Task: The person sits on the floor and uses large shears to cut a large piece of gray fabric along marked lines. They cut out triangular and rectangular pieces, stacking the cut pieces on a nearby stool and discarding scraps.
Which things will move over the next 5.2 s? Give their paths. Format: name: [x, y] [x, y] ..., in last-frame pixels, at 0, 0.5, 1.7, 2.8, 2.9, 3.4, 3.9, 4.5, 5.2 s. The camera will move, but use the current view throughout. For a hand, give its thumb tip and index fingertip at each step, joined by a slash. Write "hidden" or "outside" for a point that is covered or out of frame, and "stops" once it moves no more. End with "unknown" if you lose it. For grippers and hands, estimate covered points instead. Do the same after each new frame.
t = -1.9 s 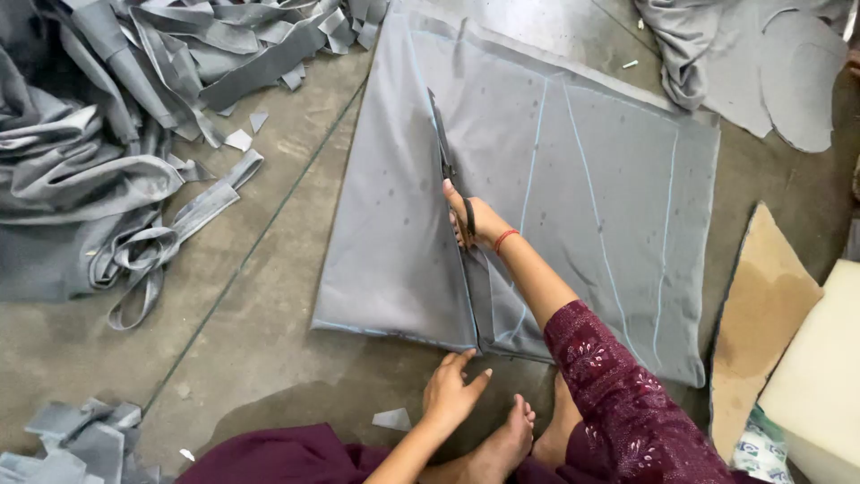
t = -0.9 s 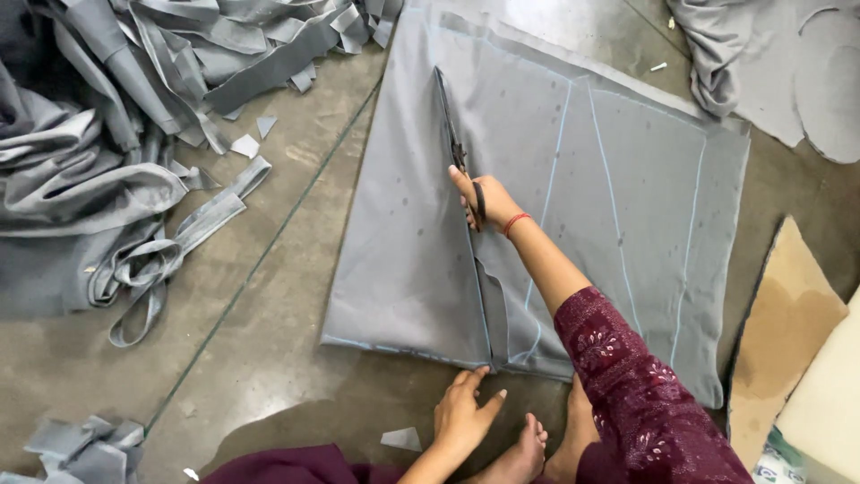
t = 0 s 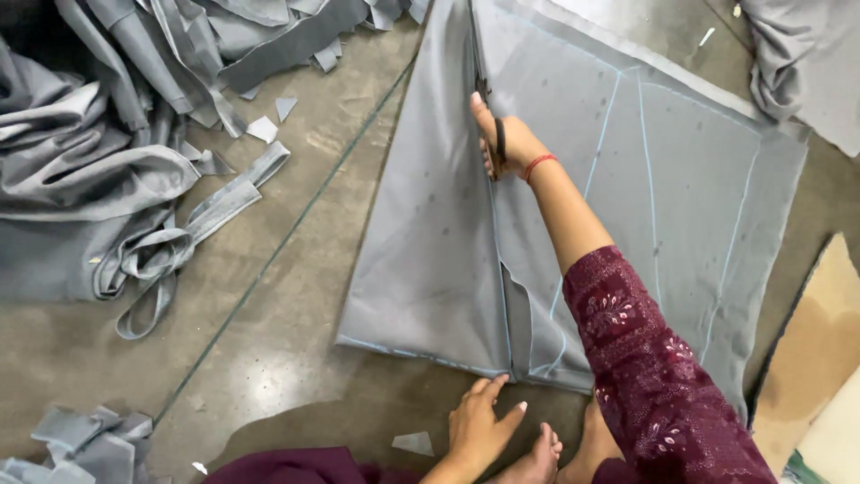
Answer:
large shears with brass handles: [482, 86] [482, 70] [475, 22] [560, 222] [558, 210] [517, 136] outside [539, 23] [546, 408]
triangular gray fabric piece: [433, 242] [433, 242] [433, 242] [439, 244] [437, 237] [430, 221] [433, 203] [426, 216] [369, 289]
left hand: [522, 407]/[504, 377] [524, 402]/[506, 372] [530, 404]/[509, 372] [448, 325]/[436, 280] [440, 319]/[420, 268] [439, 311]/[413, 259] [445, 298]/[417, 248] [438, 307]/[408, 256] [388, 380]/[325, 367]
right hand: [474, 97]/[484, 146] [469, 87]/[485, 125] [481, 23]/[476, 82] [570, 232]/[569, 276] [565, 216]/[563, 263] [530, 130]/[521, 185] outside/[489, 53] [548, 44]/[536, 104] [566, 423]/[592, 441]

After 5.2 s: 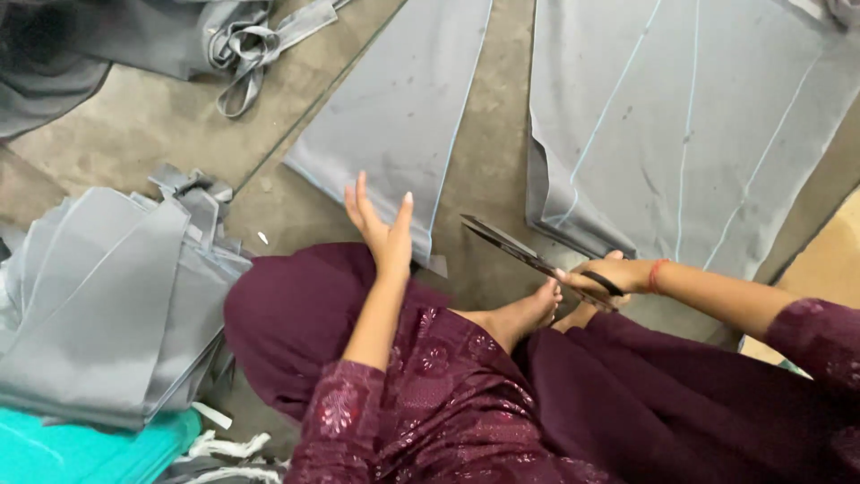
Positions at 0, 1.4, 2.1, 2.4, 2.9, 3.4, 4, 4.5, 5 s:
large shears with brass handles: [544, 266] [464, 281] [437, 262] [435, 260] [426, 254] [420, 250] [406, 234] [380, 220] [375, 223]
triangular gray fabric piece: [403, 114] [400, 126] [402, 115] [403, 111] [405, 116] [411, 113] [418, 109] [421, 101] [420, 109]
narrow gray fabric strip: hidden hidden hidden [384, 233] [384, 233] [385, 234] [388, 234] [376, 231] [364, 227]
left hand: [409, 200]/[361, 175] [430, 259]/[414, 255] [427, 259]/[413, 252] [419, 263]/[420, 257] [420, 268]/[422, 269] [425, 271]/[428, 276] [433, 275]/[434, 278] stops
right hand: [558, 276]/[583, 303] [475, 303]/[508, 314] [451, 274]/[482, 294] [449, 277]/[479, 295] [436, 265]/[465, 287] [431, 262]/[461, 283] [416, 249]/[449, 270] [387, 235]/[426, 255] [377, 243]/[422, 256]

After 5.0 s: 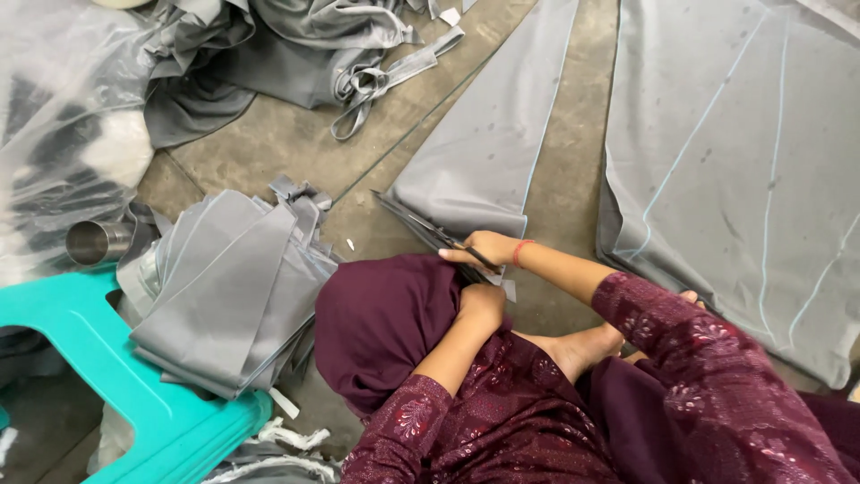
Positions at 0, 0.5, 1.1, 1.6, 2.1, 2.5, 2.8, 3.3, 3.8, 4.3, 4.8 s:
large shears with brass handles: [441, 237] [441, 242] [687, 288] [720, 293] [701, 298] [682, 290] [624, 274] [564, 187] [582, 131] [582, 121] [647, 142]
triangular gray fabric piece: [490, 137] [486, 140] [474, 134] [474, 134] [464, 127] [405, 151] [407, 149] [398, 147] [389, 152] [394, 149] [396, 146]
left hand: [492, 298]/[491, 301] [498, 309]/[494, 311] [446, 223]/[454, 228] [483, 153]/[469, 110] [509, 172]/[491, 125] [407, 227]/[414, 179] [422, 207]/[425, 157] [498, 164]/[495, 112] [500, 168]/[499, 116] [503, 167]/[503, 116] [504, 155]/[503, 105]
right hand: [441, 254]/[482, 270] [431, 255]/[471, 266] [692, 313]/[723, 339] [717, 329]/[742, 360] [699, 332]/[719, 363] [678, 321]/[689, 351] [636, 294]/[638, 323] [575, 197]/[556, 234] [582, 153]/[594, 178] [585, 147]/[606, 164] [646, 178]/[669, 202]

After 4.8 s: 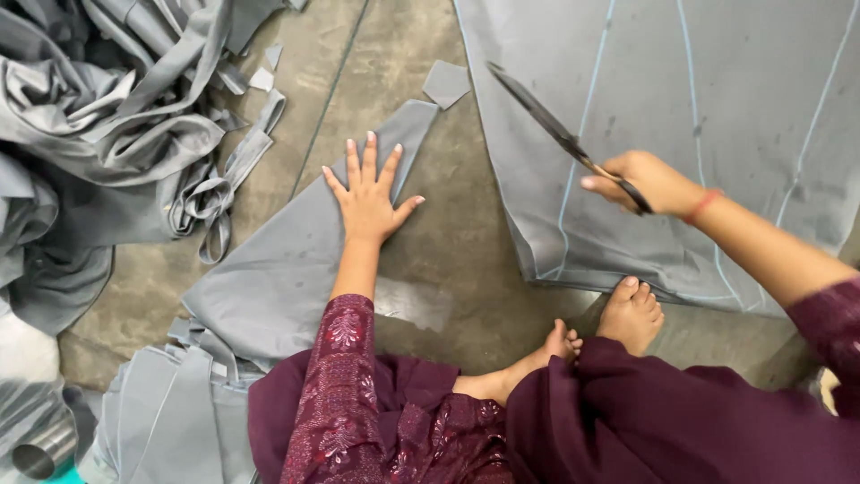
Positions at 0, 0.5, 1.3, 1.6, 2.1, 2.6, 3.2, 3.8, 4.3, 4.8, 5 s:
large shears with brass handles: [571, 145] [717, 220] [746, 217] [750, 199] [747, 213] [716, 221] [738, 203] stops
triangular gray fabric piece: [298, 255] [317, 210] [336, 216] [325, 206] [322, 219] [453, 144] [441, 217] [399, 274] [513, 150] stops
left hand: [423, 201]/[397, 147] [411, 97]/[368, 64] [362, 153]/[334, 123] [379, 284]/[345, 262] [354, 251]/[346, 247] [457, 134]/[457, 137] [378, 229]/[389, 201] [326, 250]/[335, 239] [370, 205]/[352, 192] [360, 241]/[335, 210] [365, 253]/[344, 219]
right hand: [585, 184]/[622, 200] [725, 259]/[745, 287] [732, 254]/[752, 272] [728, 236]/[760, 249] [727, 253]/[753, 252] [707, 267]/[727, 254] [526, 305]/[520, 253] [488, 255]/[476, 243] [597, 194]/[616, 166] [598, 195]/[618, 165] [610, 197]/[629, 169]

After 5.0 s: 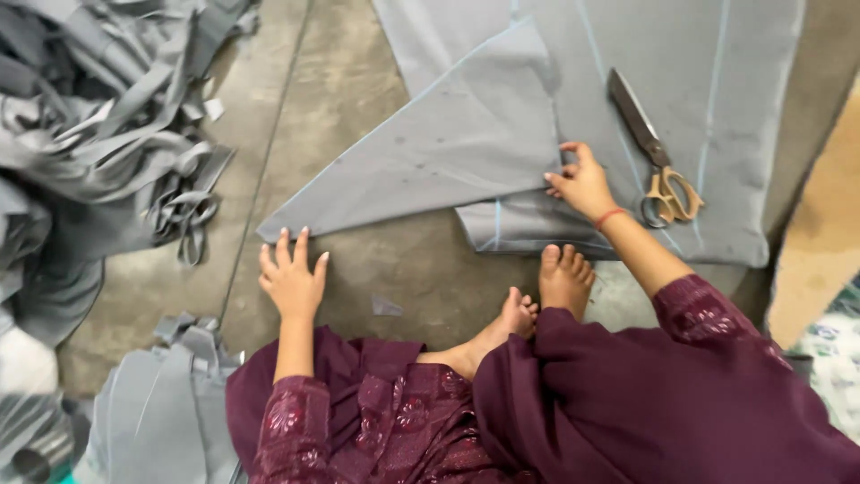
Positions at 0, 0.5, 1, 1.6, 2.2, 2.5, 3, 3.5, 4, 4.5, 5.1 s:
large shears with brass handles: [657, 155] [657, 155] [657, 155] [657, 155] [660, 174] [663, 186] [657, 198] [666, 217] [659, 221] [658, 218] [611, 208]
triangular gray fabric piece: [446, 151] [442, 159] [447, 156] [438, 161] [440, 164] [440, 164] [440, 164] [442, 168] stops
left hand: [328, 258]/[305, 230] [332, 258]/[302, 225] [332, 263]/[302, 230] [331, 261]/[301, 234] [521, 294]/[534, 247] [522, 278]/[533, 249] [524, 297]/[543, 261] [533, 194]/[559, 174] [530, 194]/[531, 191] [530, 204]/[544, 188] [527, 207]/[558, 190]
right hand: [548, 178]/[563, 150] [543, 180]/[558, 153] [539, 68]/[542, 31] [661, 229]/[669, 209] [659, 223]/[671, 203] [640, 222]/[668, 227] [641, 230]/[669, 227] [670, 245]/[692, 224] [670, 245]/[688, 225] [672, 238]/[686, 218] [627, 230]/[645, 201]

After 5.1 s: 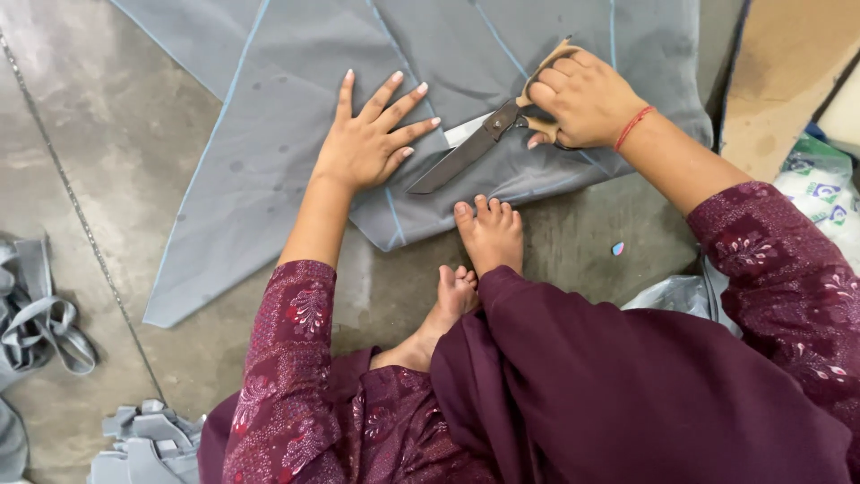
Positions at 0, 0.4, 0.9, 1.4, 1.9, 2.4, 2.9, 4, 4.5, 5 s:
large shears with brass handles: [501, 120] [494, 128] [450, 160] [404, 188] [379, 206] [365, 211] [344, 222] [273, 268] [268, 264] [241, 278]
triangular gray fabric piece: [293, 148] [293, 147] [282, 156] [284, 161] [285, 166] [297, 158] [292, 160] [292, 159] [295, 153] [294, 148]
left hand: [410, 150]/[436, 117] [412, 148]/[436, 119] [410, 148]/[435, 121] [411, 149]/[434, 123] [402, 151]/[422, 120] [342, 200]/[352, 152] [343, 194]/[350, 147] [361, 187]/[367, 145] [366, 183]/[372, 139] [368, 181]/[372, 137]
right hand: [530, 137]/[540, 95] [522, 146]/[527, 112] [482, 181]/[486, 143] [430, 199]/[433, 174] [407, 222]/[415, 193] [396, 219]/[404, 197] [377, 243]/[382, 203] [330, 261]/[324, 238] [315, 263]/[308, 249] [277, 277]/[269, 263]

